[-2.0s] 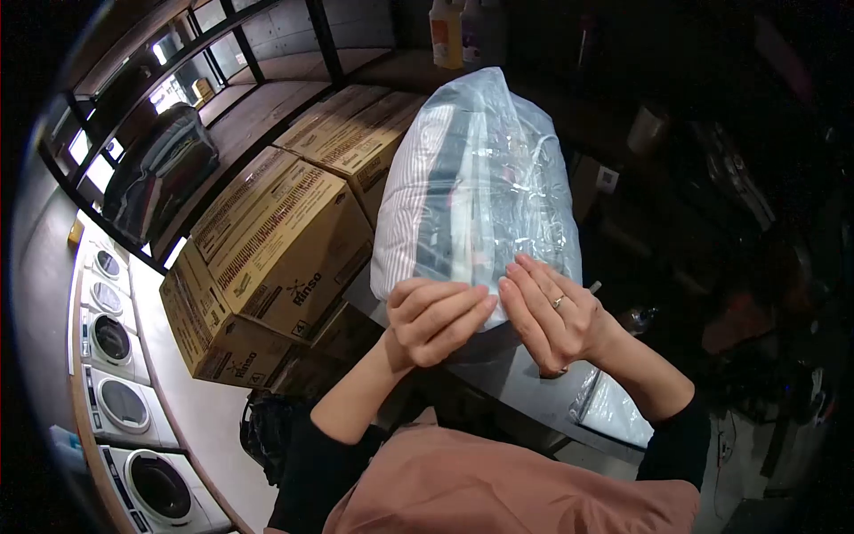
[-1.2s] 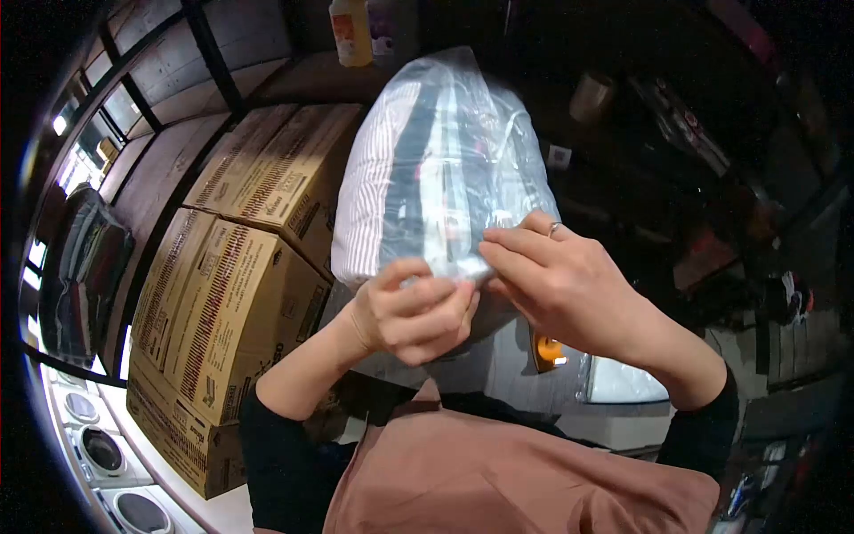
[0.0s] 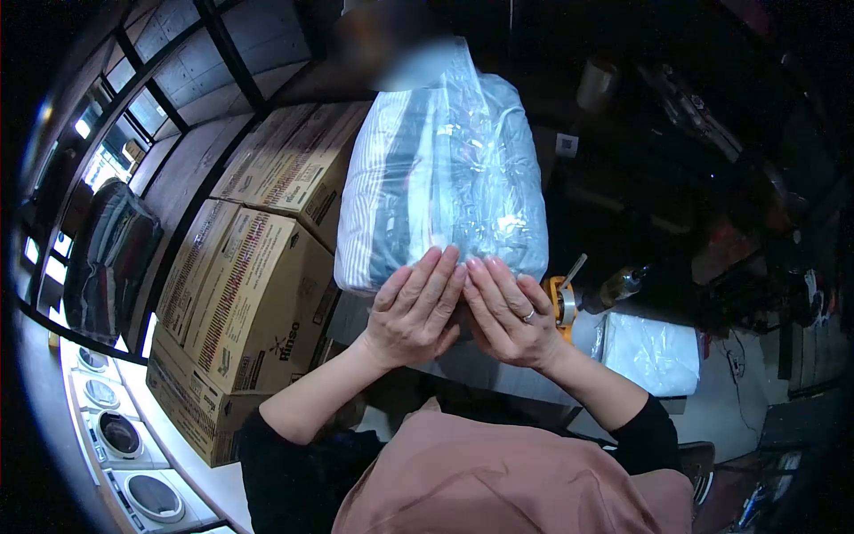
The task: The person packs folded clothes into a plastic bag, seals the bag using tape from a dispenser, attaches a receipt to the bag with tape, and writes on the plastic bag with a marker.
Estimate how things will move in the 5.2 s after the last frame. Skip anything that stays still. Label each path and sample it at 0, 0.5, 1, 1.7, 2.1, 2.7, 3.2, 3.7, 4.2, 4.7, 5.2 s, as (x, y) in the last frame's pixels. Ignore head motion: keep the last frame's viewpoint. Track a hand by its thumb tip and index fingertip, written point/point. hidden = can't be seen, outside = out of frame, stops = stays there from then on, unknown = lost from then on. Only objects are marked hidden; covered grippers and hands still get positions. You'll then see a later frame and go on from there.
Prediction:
plastic bag of folded clothes: (443, 184) (441, 188) (444, 193) (448, 192) (446, 189) (439, 181) (436, 200) (436, 200) (436, 200) (439, 191) (425, 182)
left hand: (457, 318)/(457, 263) (449, 313)/(466, 272) (469, 319)/(471, 272) (467, 320)/(463, 273) (463, 321)/(467, 282) (477, 307)/(488, 257) (555, 337)/(572, 360) (566, 365)/(558, 368) (445, 227)/(455, 204) (434, 171)/(399, 106) (527, 324)/(462, 296)
right hand: (478, 311)/(469, 278) (570, 317)/(577, 323) (565, 327)/(559, 330) (552, 368)/(543, 378) (493, 252)/(478, 278) (570, 325)/(585, 327) (570, 336)/(571, 326) (564, 415)/(565, 432) (449, 340)/(438, 353) (435, 306)/(439, 318) (510, 54)/(477, 71)

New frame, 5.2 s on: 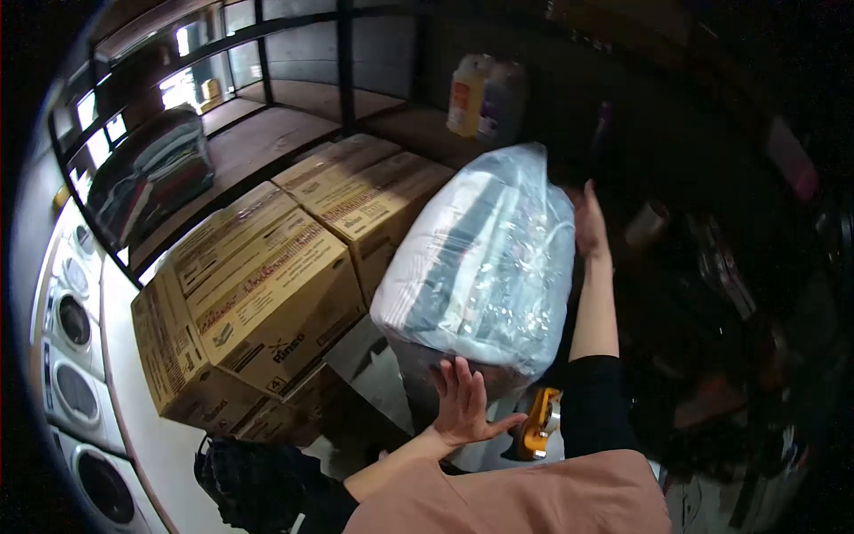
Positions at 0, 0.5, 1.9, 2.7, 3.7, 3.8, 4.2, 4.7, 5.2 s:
plastic bag of folded clothes: (478, 267) (500, 300) (498, 323) (505, 328) (491, 316) (494, 325) (499, 321) (514, 300) (508, 300)
left hand: (520, 418)/(482, 377) (355, 252)/(388, 250) (446, 412)/(464, 411) (478, 369)/(465, 354) (438, 398)/(426, 362) (433, 356)/(439, 275) (460, 376)/(482, 363) (448, 379)/(458, 382) (437, 364)/(446, 359)
right hand: (589, 182)/(555, 186) (583, 358)/(581, 335) (514, 394)/(506, 357) (502, 411)/(499, 372) (494, 397)/(486, 358) (499, 402)/(498, 359) (497, 410)/(508, 397) (489, 379)/(490, 337) (486, 364)/(499, 343)

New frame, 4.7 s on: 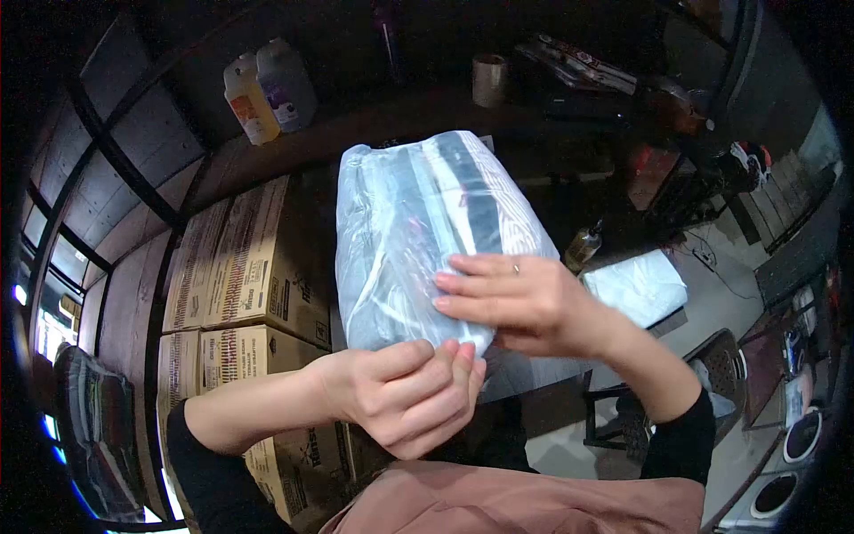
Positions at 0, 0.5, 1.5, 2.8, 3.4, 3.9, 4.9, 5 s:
plastic bag of folded clothes: (438, 247) (441, 252) (441, 253) (411, 254) (414, 254) (416, 246) (422, 258) (422, 258)
left hand: (456, 375)/(467, 370) (431, 366)/(434, 356) (415, 325)/(435, 289) (472, 306)/(486, 276) (481, 303)/(492, 275) (488, 303)/(492, 278) (586, 336)/(575, 349) (560, 332)/(573, 352)
right hand: (484, 334)/(452, 302) (468, 324)/(462, 297) (474, 331)/(466, 295) (565, 316)/(563, 323) (575, 325)/(572, 339) (576, 252)/(560, 286) (554, 315)/(552, 323) (556, 313)/(554, 324)

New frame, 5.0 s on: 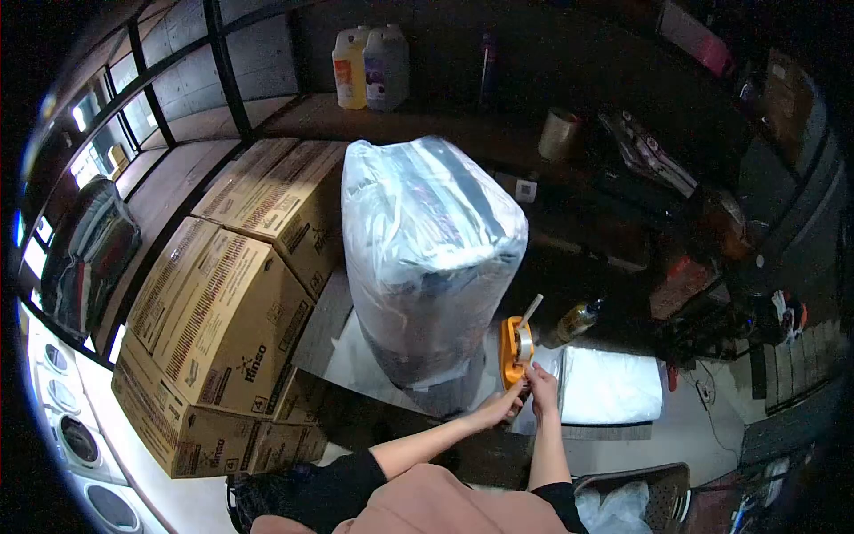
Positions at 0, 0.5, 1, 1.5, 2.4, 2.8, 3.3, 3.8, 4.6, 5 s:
strip of clear tape: hidden hidden hidden (537, 340) (529, 449) (525, 461) (498, 224) (424, 172) (407, 204) (389, 217)
left hand: (519, 380)/(523, 407) (528, 397)/(518, 400) (466, 181)/(466, 179) (405, 179)/(378, 139) (530, 393)/(515, 411) (511, 403)/(498, 402) (407, 73)/(436, 92) (383, 133)/(380, 147) (377, 141)/(379, 153) (372, 152)/(375, 158)
right hand: (528, 367)/(521, 377) (525, 453)/(522, 454) (512, 312)/(499, 341) (542, 332)/(541, 346) (531, 533)/(530, 524) (552, 520)/(551, 529) (586, 404)/(577, 441) (472, 199)/(459, 253) (456, 275)/(453, 314) (439, 311)/(446, 344)

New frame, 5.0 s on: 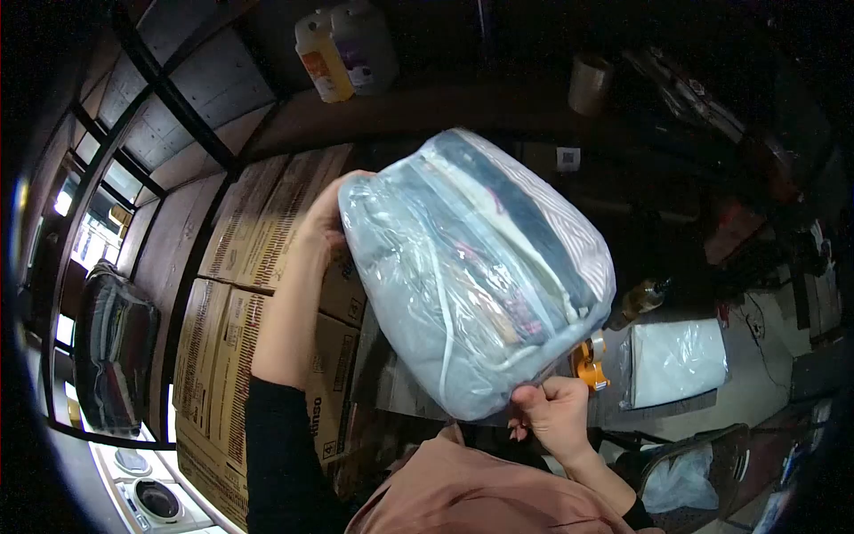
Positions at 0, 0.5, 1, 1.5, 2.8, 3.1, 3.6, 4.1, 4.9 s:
plastic bag of folded clothes: (474, 274) (465, 275) (484, 275) (462, 268) (457, 300) (445, 291) (449, 288) (444, 275) (444, 275)
strip of clear tape: hidden hidden hidden hidden hidden hidden hidden (593, 355) (601, 434)
left hand: (373, 174)/(379, 181) (371, 174)/(396, 178) (371, 184)/(395, 174) (359, 182)/(384, 177) (388, 391)/(325, 354) (354, 356)/(312, 320) (439, 396)/(376, 375) (577, 370)/(587, 393) (588, 377)/(587, 386)
right hand: (509, 392)/(520, 421) (342, 201)/(350, 162) (458, 439)/(491, 358) (385, 408)/(401, 362) (599, 364)/(599, 361) (594, 364)/(589, 369) (594, 363)/(587, 367) (594, 359)/(589, 362) outside

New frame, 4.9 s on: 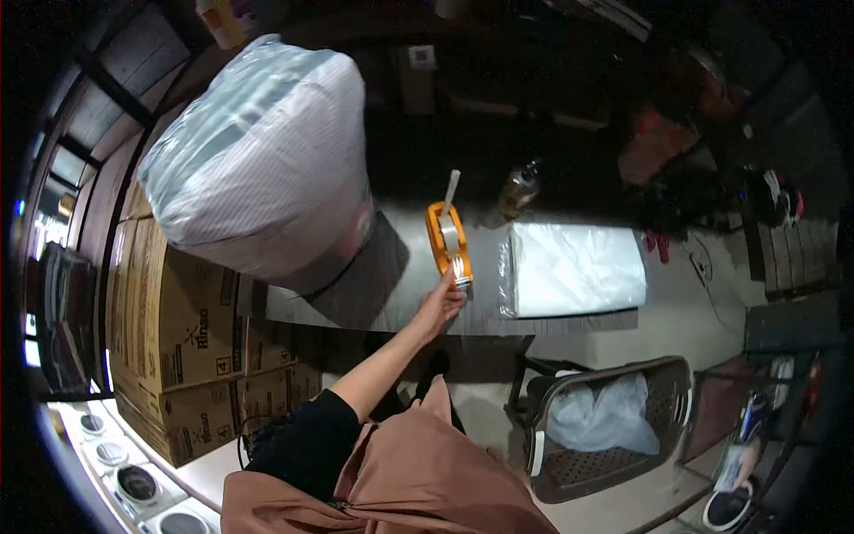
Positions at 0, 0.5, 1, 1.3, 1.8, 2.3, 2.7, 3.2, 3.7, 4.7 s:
plastic bag of folded clothes: (267, 167) (267, 167) (267, 167) (267, 167) (267, 167) (287, 165) (210, 145) (244, 161) (285, 204) (235, 207)
strip of clear tape: (474, 340) (485, 359) (341, 302) (154, 198) (177, 121) (268, 146) hidden hidden hidden hidden
left hand: (446, 271)/(461, 289) (468, 282)/(467, 300) unknown
right hand: (495, 469)/(489, 477) (527, 506)/(523, 509) unknown

